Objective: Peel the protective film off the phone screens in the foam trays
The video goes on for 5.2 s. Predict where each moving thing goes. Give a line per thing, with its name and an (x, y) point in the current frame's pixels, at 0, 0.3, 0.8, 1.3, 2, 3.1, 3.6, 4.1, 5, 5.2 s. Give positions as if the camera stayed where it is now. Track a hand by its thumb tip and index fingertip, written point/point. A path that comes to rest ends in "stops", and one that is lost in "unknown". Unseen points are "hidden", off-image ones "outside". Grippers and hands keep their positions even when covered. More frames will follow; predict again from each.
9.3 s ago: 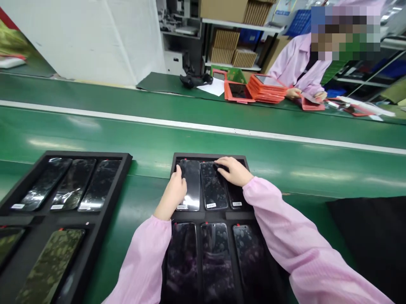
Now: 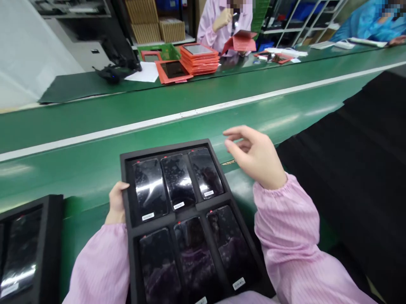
black foam tray: hidden (190, 217) (187, 212) (185, 211) (187, 211) (186, 208) stops
clear protective film: (159, 269) (159, 269) (159, 269) (161, 272) (150, 290) (159, 276) (158, 282) (161, 276) stops
right hand: (226, 144)/(222, 136) (188, 229)/(183, 227) (143, 245)/(144, 236) (163, 238)/(161, 248) outside (154, 248)/(140, 242) (137, 258)/(128, 265) (167, 225)/(160, 217) (182, 230)/(178, 218) (181, 230)/(179, 224)

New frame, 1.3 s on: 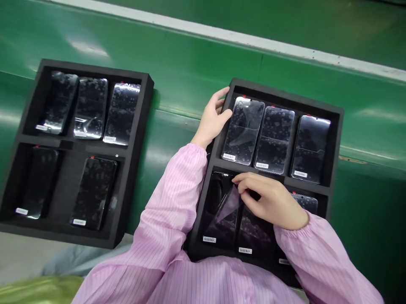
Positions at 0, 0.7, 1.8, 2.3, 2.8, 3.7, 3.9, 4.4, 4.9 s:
black foam tray: (266, 179) (266, 180) (266, 177) (262, 176) stops
clear protective film: (223, 211) (208, 215) (221, 213) stops
clear protective film: (257, 226) (257, 226) (257, 226) (257, 226) (257, 226) (258, 223) (258, 224) (259, 227) (265, 232)
left hand: (229, 113)/(231, 89) (229, 116)/(230, 90) (236, 116)/(230, 87) (238, 112)/(227, 86) (229, 117)/(227, 88) (226, 119)/(228, 89) (226, 119)/(228, 89) (229, 117)/(227, 89) (225, 117)/(228, 91)
right hand: (246, 189)/(243, 197) (205, 233)/(193, 228) (235, 192)/(225, 178) (221, 190)/(212, 189) (280, 186)/(271, 171) (255, 193)/(255, 181) (255, 193)/(253, 186) (280, 204)/(283, 212) (286, 206)/(294, 213)

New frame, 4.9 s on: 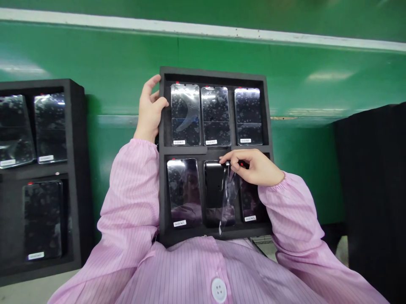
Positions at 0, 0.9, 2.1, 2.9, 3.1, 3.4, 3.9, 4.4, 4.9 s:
black foam tray: (217, 152) (206, 159) (211, 157) (205, 160) (207, 161) (218, 167) stops
black smartphone: (184, 193) (184, 193) (184, 193) (184, 193) (184, 193) (184, 193) (189, 202) (189, 199) (187, 207)
black smartphone: (253, 194) (253, 194) (253, 194) (253, 194) (253, 194) (253, 194) (251, 198) (223, 205) (217, 203)
clear protective film: (184, 193) (184, 193) (184, 193) (184, 193) (184, 193) (184, 193) (189, 202) (189, 199) (187, 207)
clear protective film: (226, 197) (215, 199) (219, 198) (219, 198) (219, 198) (219, 198) (219, 198) hidden hidden
clear protective film: (253, 194) (253, 194) (259, 196) (252, 200) (259, 197) (259, 197) (254, 202) (224, 212) (218, 209)
left hand: (167, 103)/(160, 77) (168, 107)/(159, 81) (169, 108)/(161, 82) (166, 111)/(157, 84) (168, 108)/(160, 85) (191, 156)/(194, 147) (197, 169)/(196, 158) (192, 167)/(197, 158) (193, 164)/(197, 163)
right hand: (235, 168)/(240, 172) (207, 179)/(201, 175) (272, 170)/(273, 177) (243, 173)/(233, 166) (272, 162)/(268, 150) (240, 195)/(253, 171) (242, 187)/(256, 166) (217, 189)/(232, 163) (209, 191)/(225, 160)

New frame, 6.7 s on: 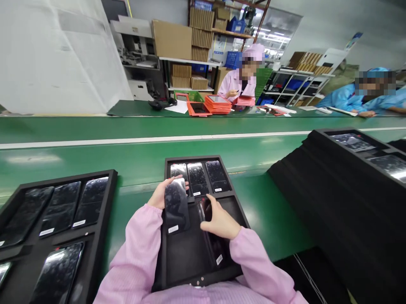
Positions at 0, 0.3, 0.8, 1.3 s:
black smartphone: (176, 206) (184, 240) (185, 241) (183, 245)
black smartphone: (209, 232) (227, 229) (208, 238) (209, 234)
black smartphone: (213, 231) (231, 230) (221, 236) (241, 221)
clear protective film: (176, 206) (184, 240) (185, 241) (183, 245)
left hand: (177, 179)/(183, 177) (183, 205)/(185, 200) (185, 214)/(181, 199) (189, 215)/(186, 211)
right hand: (204, 227)/(207, 196) (224, 208)/(212, 198) (209, 219)/(203, 203) (234, 198)/(228, 188)

